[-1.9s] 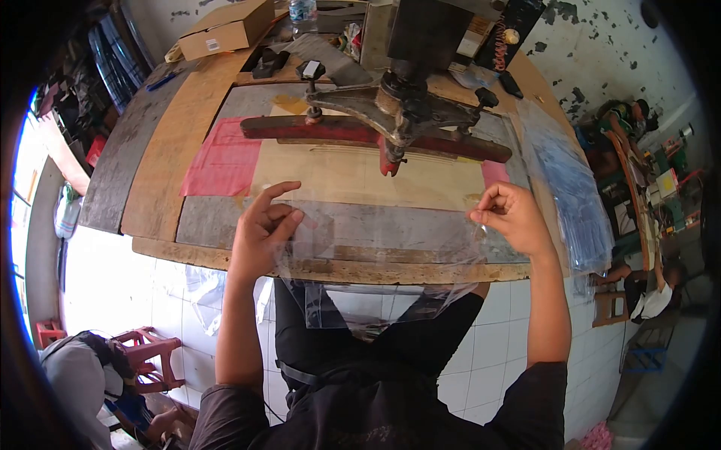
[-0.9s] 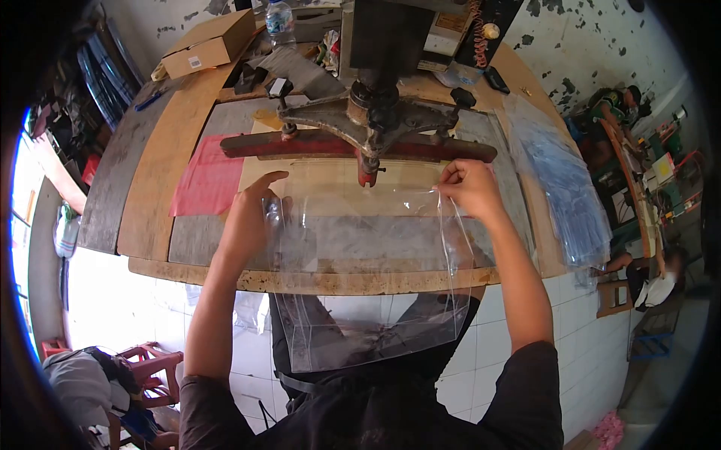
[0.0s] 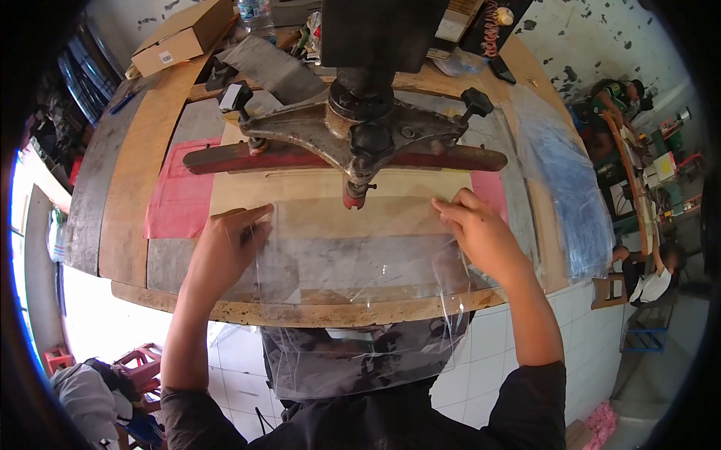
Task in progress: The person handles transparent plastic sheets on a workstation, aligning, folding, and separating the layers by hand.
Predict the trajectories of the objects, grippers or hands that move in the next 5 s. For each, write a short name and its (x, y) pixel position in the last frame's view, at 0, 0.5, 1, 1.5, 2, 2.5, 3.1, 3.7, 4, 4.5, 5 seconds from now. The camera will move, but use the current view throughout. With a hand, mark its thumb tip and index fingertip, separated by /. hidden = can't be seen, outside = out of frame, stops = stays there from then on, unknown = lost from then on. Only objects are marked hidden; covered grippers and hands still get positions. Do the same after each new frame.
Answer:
clear plastic bag: (363, 290) (362, 275) (364, 263) (353, 263) (348, 269) (347, 269) (352, 267) (350, 274) (351, 279) stops
left hand: (263, 230)/(266, 207) (265, 206)/(271, 186) (267, 199)/(271, 184) (266, 199)/(266, 188) (266, 198)/(266, 186) (268, 199)/(266, 185) (268, 198)/(269, 189) (242, 248)/(240, 240) (209, 259)/(209, 253) stops
right hand: (444, 223)/(439, 208) (456, 212)/(436, 185) (456, 205)/(437, 180) (453, 203)/(436, 180) (450, 204)/(435, 179) (449, 198)/(435, 176) (452, 203)/(440, 180) (467, 233)/(465, 220) (505, 248)/(503, 238) (507, 251)/(501, 242) (507, 251)/(501, 245)

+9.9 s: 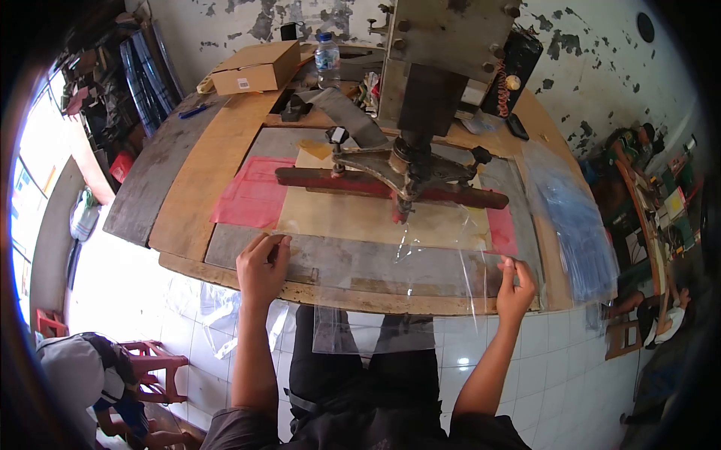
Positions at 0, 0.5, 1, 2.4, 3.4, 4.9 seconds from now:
clear plastic bag: (392, 270) (392, 270) (394, 269) (377, 290) stops
left hand: (285, 240)/(283, 241) (287, 242)/(284, 241) (288, 244)/(286, 243) (311, 249)/(293, 216) (313, 251)/(302, 224) (318, 259)/(307, 229)
right hand: (510, 261)/(504, 260) (501, 255)/(500, 249) (468, 217)/(466, 219) (472, 266)/(473, 247) (470, 280)/(467, 249) (481, 263)/(477, 247)

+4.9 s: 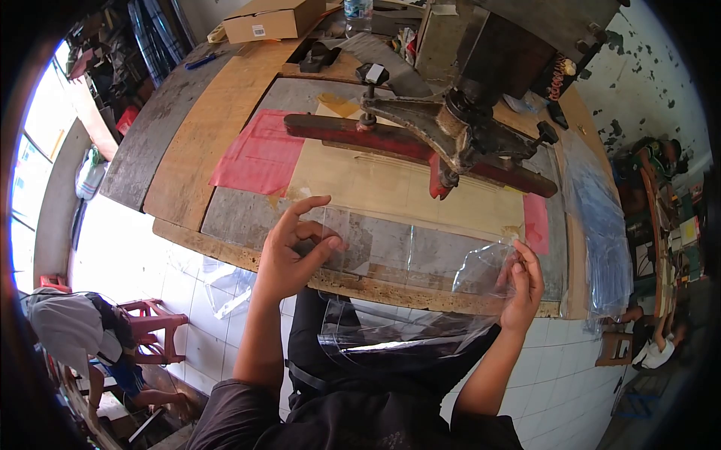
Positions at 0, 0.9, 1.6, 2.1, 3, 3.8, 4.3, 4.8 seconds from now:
left hand: (334, 241)/(323, 201) (333, 241)/(321, 203) (334, 241)/(323, 204) (331, 239)/(323, 209) (328, 238)/(318, 226) (318, 238)/(315, 239) (321, 228)/(312, 210) (323, 229)/(310, 207)
right hand: (518, 263)/(516, 243) (518, 264)/(516, 243) (519, 264)/(515, 242) (518, 263)/(515, 243) (520, 272)/(522, 252) (515, 277)/(520, 271) (514, 275)/(518, 261) (512, 275)/(513, 256)

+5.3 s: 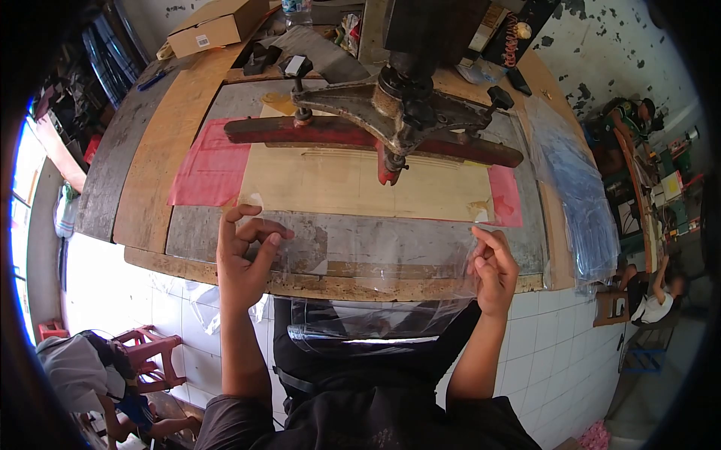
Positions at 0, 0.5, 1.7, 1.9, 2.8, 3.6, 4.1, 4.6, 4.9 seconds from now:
clear plastic bag: (377, 283) (376, 283) (374, 269) (375, 270) (370, 269) (372, 270) (371, 267) (372, 267) (367, 283)
left hand: (273, 235)/(257, 210) (277, 235)/(260, 208) (293, 256)/(274, 200) (294, 254)/(279, 204) (289, 252)/(278, 212) (287, 252)/(282, 220) (287, 250)/(282, 219) (287, 250)/(283, 220) (280, 242)/(276, 216)
right hand: (478, 259)/(474, 230) (479, 253)/(479, 230) (496, 238)/(497, 223) (499, 238)/(501, 223) (497, 241)/(499, 225) (496, 241)/(499, 226) (497, 241)/(500, 226) (499, 241)/(498, 227) (504, 273)/(485, 256)

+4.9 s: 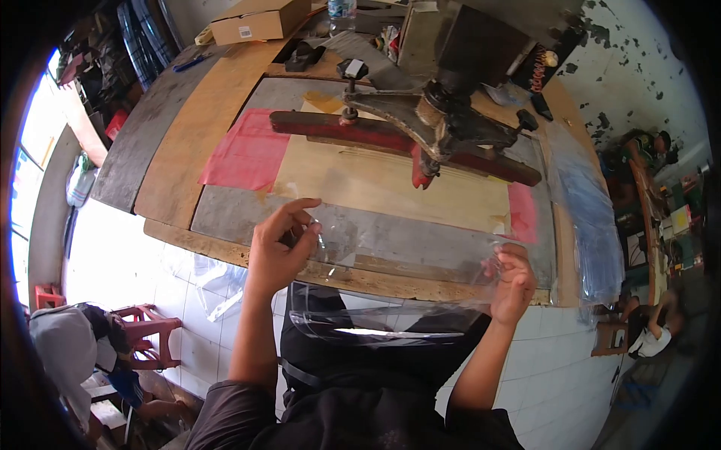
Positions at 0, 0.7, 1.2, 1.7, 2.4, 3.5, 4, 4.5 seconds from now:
clear plastic bag: (394, 276) (386, 320) (366, 315) (348, 326) (350, 317) (361, 315) (367, 313) (368, 315)
left hand: (314, 229)/(314, 205) (394, 390)/(396, 350) (352, 334)/(392, 315) (327, 343)/(402, 308) (371, 370)/(364, 284) (376, 344)/(394, 332) (392, 347)/(398, 337) (395, 341)/(394, 338)
right hand: (519, 278)/(501, 263) (459, 305)/(468, 283) (451, 314)/(460, 294) (425, 332)/(435, 295) (414, 349)/(415, 306) (431, 348)/(438, 306) (429, 361)/(434, 316) (428, 367)/(429, 322)

